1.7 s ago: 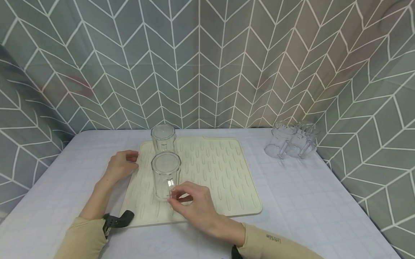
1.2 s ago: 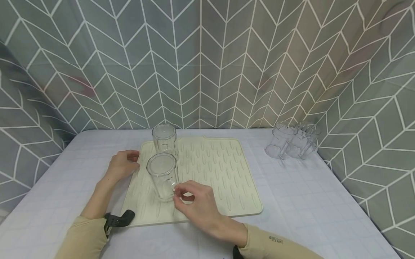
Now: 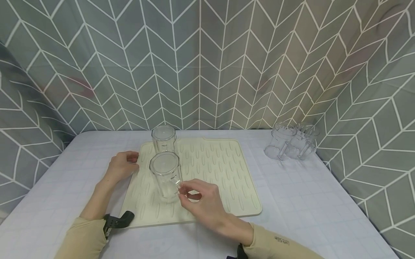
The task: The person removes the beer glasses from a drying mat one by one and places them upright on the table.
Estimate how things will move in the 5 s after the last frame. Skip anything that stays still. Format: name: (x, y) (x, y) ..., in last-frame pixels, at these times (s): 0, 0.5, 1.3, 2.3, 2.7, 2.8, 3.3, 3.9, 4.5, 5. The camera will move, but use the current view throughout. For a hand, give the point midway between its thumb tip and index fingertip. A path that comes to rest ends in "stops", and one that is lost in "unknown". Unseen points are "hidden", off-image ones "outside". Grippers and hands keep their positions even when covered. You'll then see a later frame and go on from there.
clear beer mug: (167, 176) (170, 172) (177, 166) (196, 161) (203, 159) (205, 159) (214, 155) (219, 150) stops
right hand: (177, 193) (181, 191) (189, 185) (208, 179) (215, 178) (217, 177) (224, 173) (229, 170) stops

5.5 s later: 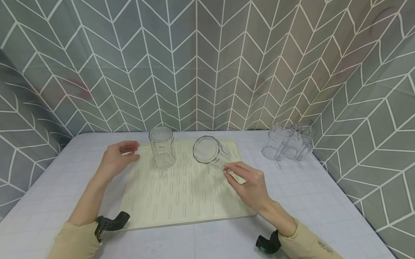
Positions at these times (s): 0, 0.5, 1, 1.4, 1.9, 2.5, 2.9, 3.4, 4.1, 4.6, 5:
clear beer mug: (211, 152) (211, 153) (209, 154) (208, 155) (205, 158) (205, 159) (204, 160) (204, 159) (201, 156) (200, 154) (199, 153)
left hand: (134, 150) (148, 155) (171, 160) (183, 159) (191, 159) (196, 161) (196, 161) (195, 161) (192, 159) (190, 157) (189, 156)
right hand: (224, 173) (224, 173) (222, 175) (222, 176) (220, 178) (219, 180) (219, 180) (219, 179) (220, 176) (224, 172) (224, 171)

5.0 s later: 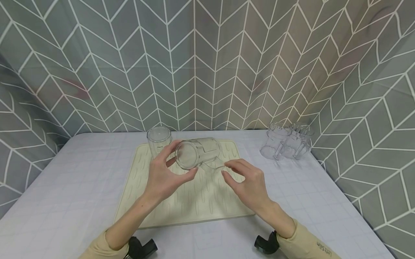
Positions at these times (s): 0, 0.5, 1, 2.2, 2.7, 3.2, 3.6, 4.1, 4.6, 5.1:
clear beer mug: (198, 153) (197, 150) (198, 150) (205, 149) (208, 150) stops
left hand: (187, 156) (186, 155) (187, 155) (194, 159) stops
right hand: (223, 171) (223, 170) (221, 169) (226, 164) (228, 164) stops

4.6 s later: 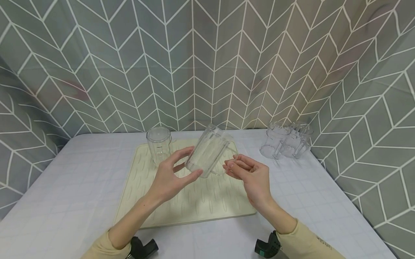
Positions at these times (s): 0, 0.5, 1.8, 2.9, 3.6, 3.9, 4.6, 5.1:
clear beer mug: (209, 151) (208, 152) (209, 151) (209, 151) (210, 150) (214, 149) (235, 150) (254, 150)
left hand: (195, 161) (195, 161) (147, 137) (127, 151) (129, 159) stops
right hand: (230, 162) (228, 164) (228, 165) (227, 165) (228, 166) (231, 165) (252, 166) (270, 167)

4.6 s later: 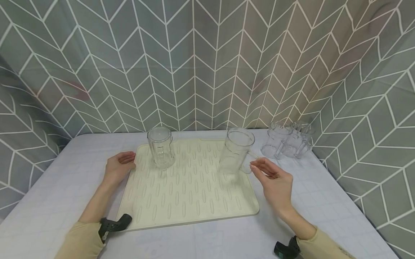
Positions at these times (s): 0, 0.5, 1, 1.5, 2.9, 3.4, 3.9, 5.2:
clear beer mug: (236, 150) (255, 151) (269, 152) (283, 155) (314, 162) stops
right hand: (254, 166) (272, 167) (287, 170) (301, 173) (331, 177) (333, 177) stops

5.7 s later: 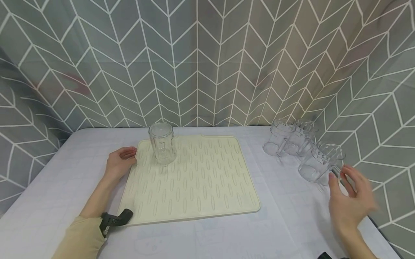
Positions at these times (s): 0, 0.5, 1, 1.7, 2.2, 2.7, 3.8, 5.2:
right hand: (341, 172) (309, 170) (285, 167) (259, 165) (247, 165) (236, 165) (198, 164) (162, 158)

